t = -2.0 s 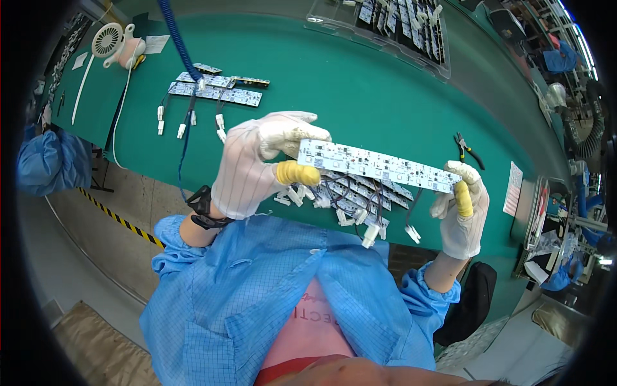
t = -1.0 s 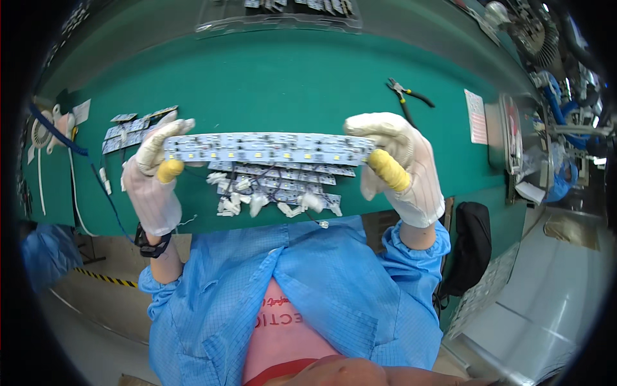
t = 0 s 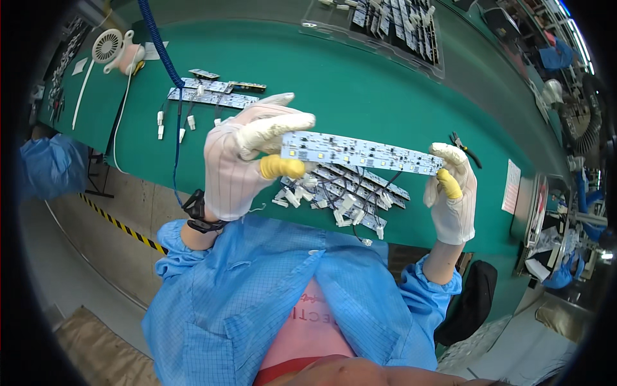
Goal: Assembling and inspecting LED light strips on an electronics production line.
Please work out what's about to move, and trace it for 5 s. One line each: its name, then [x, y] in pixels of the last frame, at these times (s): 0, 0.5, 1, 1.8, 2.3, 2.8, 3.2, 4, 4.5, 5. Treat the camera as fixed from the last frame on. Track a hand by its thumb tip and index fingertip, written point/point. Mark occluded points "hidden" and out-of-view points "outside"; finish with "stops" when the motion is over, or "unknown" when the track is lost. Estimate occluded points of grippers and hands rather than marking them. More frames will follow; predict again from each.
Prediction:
long white LED strip board: [362, 153] [353, 142] [355, 140] [356, 143] [342, 141] [334, 138] [228, 70] [234, 67] stops
long white LED strip board: [364, 175] [364, 175] [364, 175] [364, 175] [364, 175] [364, 175] [347, 165] [369, 160] [360, 160] [350, 160]
left hand: [311, 176]/[308, 121] [287, 124]/[282, 91] [291, 126]/[289, 91] [275, 128]/[286, 113] [271, 112]/[279, 96] [260, 101]/[274, 83] [189, 58]/[194, 51] [313, 177]/[306, 132] [291, 156]/[293, 121] [267, 135]/[269, 102]
right hand: [440, 168]/[432, 149] [433, 181]/[429, 158] [434, 176]/[427, 154] [440, 158]/[421, 162] [436, 161]/[409, 172] [399, 190]/[405, 153] [392, 193]/[395, 181] [450, 171]/[441, 148] [442, 180]/[436, 162] [436, 195]/[423, 165]

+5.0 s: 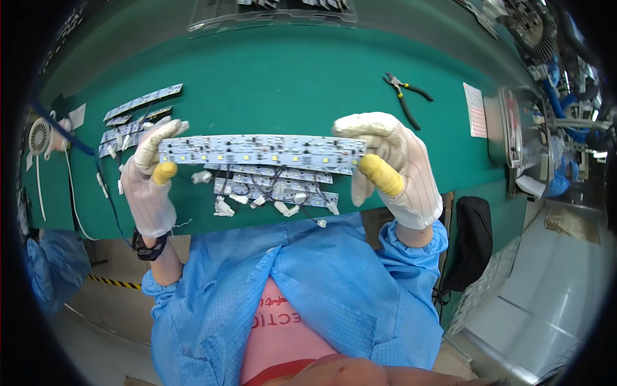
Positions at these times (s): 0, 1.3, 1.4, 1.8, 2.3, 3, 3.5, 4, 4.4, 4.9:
long white LED strip board: [262, 151] [247, 137] [249, 137] [251, 137] [249, 133] [256, 137] [244, 134] [142, 101] stops
long white LED strip board: [281, 173] [281, 173] [281, 173] [281, 173] [281, 173] [281, 173] [281, 173] [285, 159] [270, 160] [269, 192]
left hand: [172, 161]/[173, 124] [186, 155]/[180, 117] [191, 166]/[185, 123] [182, 147]/[181, 111] [167, 159]/[180, 115] [162, 133]/[172, 114] [160, 122]/[174, 103] [109, 98]/[108, 82] [185, 168]/[207, 112] [154, 172]/[206, 120]
right hand: [363, 158]/[346, 126] [352, 132]/[345, 116] [355, 124]/[346, 111] [357, 136]/[345, 116] [353, 116]/[337, 107] [359, 130]/[337, 136] [340, 159]/[333, 116] [342, 180]/[337, 153] [366, 138]/[368, 125] [359, 154]/[359, 141]

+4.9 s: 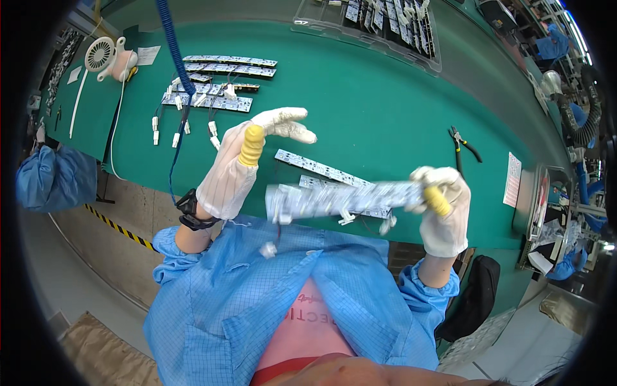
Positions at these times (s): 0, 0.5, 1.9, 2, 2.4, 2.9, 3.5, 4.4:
long white LED strip board: [345, 199] [370, 162] [353, 161] [355, 161] [355, 160] [357, 164] [352, 149] [350, 146]
left hand: [255, 140]/[301, 113] [305, 179]/[298, 135] [253, 126]/[255, 101] [257, 126]/[259, 102] [256, 143]/[252, 101] [301, 190]/[299, 125] [281, 149]/[278, 102] [258, 106]/[256, 82]
right hand: [423, 190]/[424, 180] [453, 172]/[446, 147] [440, 199]/[425, 164] [444, 202]/[423, 165] [432, 189]/[426, 160] [432, 167]/[425, 148] [435, 173]/[425, 153] [423, 191]/[414, 158]

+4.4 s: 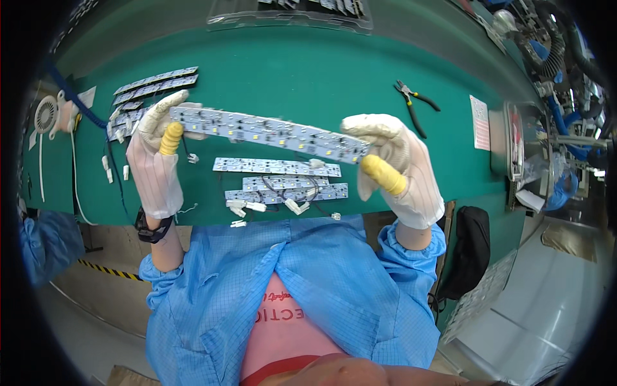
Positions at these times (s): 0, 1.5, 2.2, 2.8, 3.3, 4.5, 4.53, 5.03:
long white LED strip board: [270, 131] [282, 128] [163, 70] stops
white LED strip board: [277, 167] [277, 167] [279, 165] [281, 147] [291, 149] [271, 149] [271, 149] [290, 155]
left hand: [180, 119]/[176, 95] [186, 127]/[200, 107] [129, 71]/[126, 59] [228, 170]/[235, 133] [242, 188]/[230, 142] [189, 170]/[184, 129] [190, 169]/[185, 128] [220, 161]/[231, 133]
right hand: [362, 159]/[350, 124] [387, 117]/[358, 141] [337, 175]/[333, 153] [384, 130]/[379, 119] [392, 131]/[381, 112] [365, 148]/[362, 126] [366, 148]/[362, 126] [367, 150]/[367, 134]

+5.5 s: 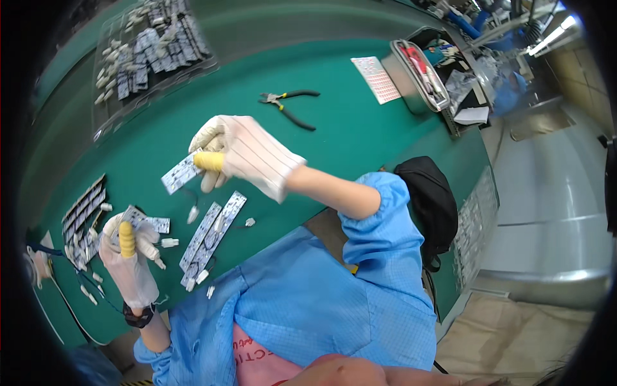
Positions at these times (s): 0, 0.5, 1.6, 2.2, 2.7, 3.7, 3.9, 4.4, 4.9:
white LED strip board: [132, 218] [135, 238] [191, 187] [185, 187] [188, 187] [452, 170] [458, 179] hidden hidden
short white LED board segment: [154, 225] [154, 225] [154, 225] [154, 225] [154, 225] [154, 225] [154, 225] [154, 223] [188, 227]
short white LED board segment: [183, 173] [213, 161] stops
left hand: [125, 219]/[128, 207] [121, 232]/[131, 227] [187, 230]/[175, 201] [191, 232]/[172, 208] [199, 232]/[169, 211] [110, 236]/[137, 228] [124, 233]/[122, 211] [161, 231]/[143, 219] [200, 278]/[152, 222]
right hand: [200, 164]/[203, 157] [359, 62]/[366, 46] [194, 211]/[183, 133] [166, 216]/[170, 136] [169, 201]/[160, 136] [462, 172]/[465, 172] [463, 112]/[468, 107] [208, 221]/[178, 185] [192, 216]/[188, 204]

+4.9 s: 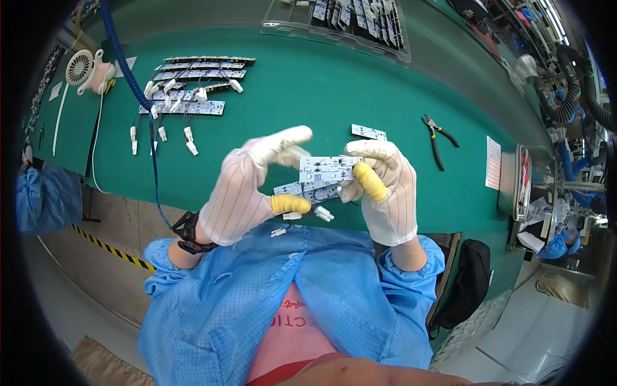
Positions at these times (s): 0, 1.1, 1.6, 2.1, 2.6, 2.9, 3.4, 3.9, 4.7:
short white LED board segment: [330, 169] [321, 176] [318, 174] [322, 175] [319, 178] [330, 182] [330, 183] [330, 172] [327, 173]
black and yellow cutting pliers: [434, 129] [434, 129] [434, 129] [434, 129] [440, 135] [408, 157] [373, 180] [446, 137] [451, 140]
left hand: [311, 219]/[303, 139] [301, 191]/[290, 156] [296, 185]/[281, 150] [297, 184]/[282, 153] [312, 190]/[303, 160] [319, 195]/[312, 162] [320, 197]/[314, 163] [314, 193]/[304, 150] [312, 192]/[308, 146]
right hand: [352, 165]/[348, 152] [345, 195]/[345, 159] [345, 200]/[344, 156] [439, 158]/[457, 138] [434, 152]/[454, 126] [405, 168]/[410, 151] [363, 199]/[383, 166] [442, 149]/[456, 143] [350, 199]/[354, 154]

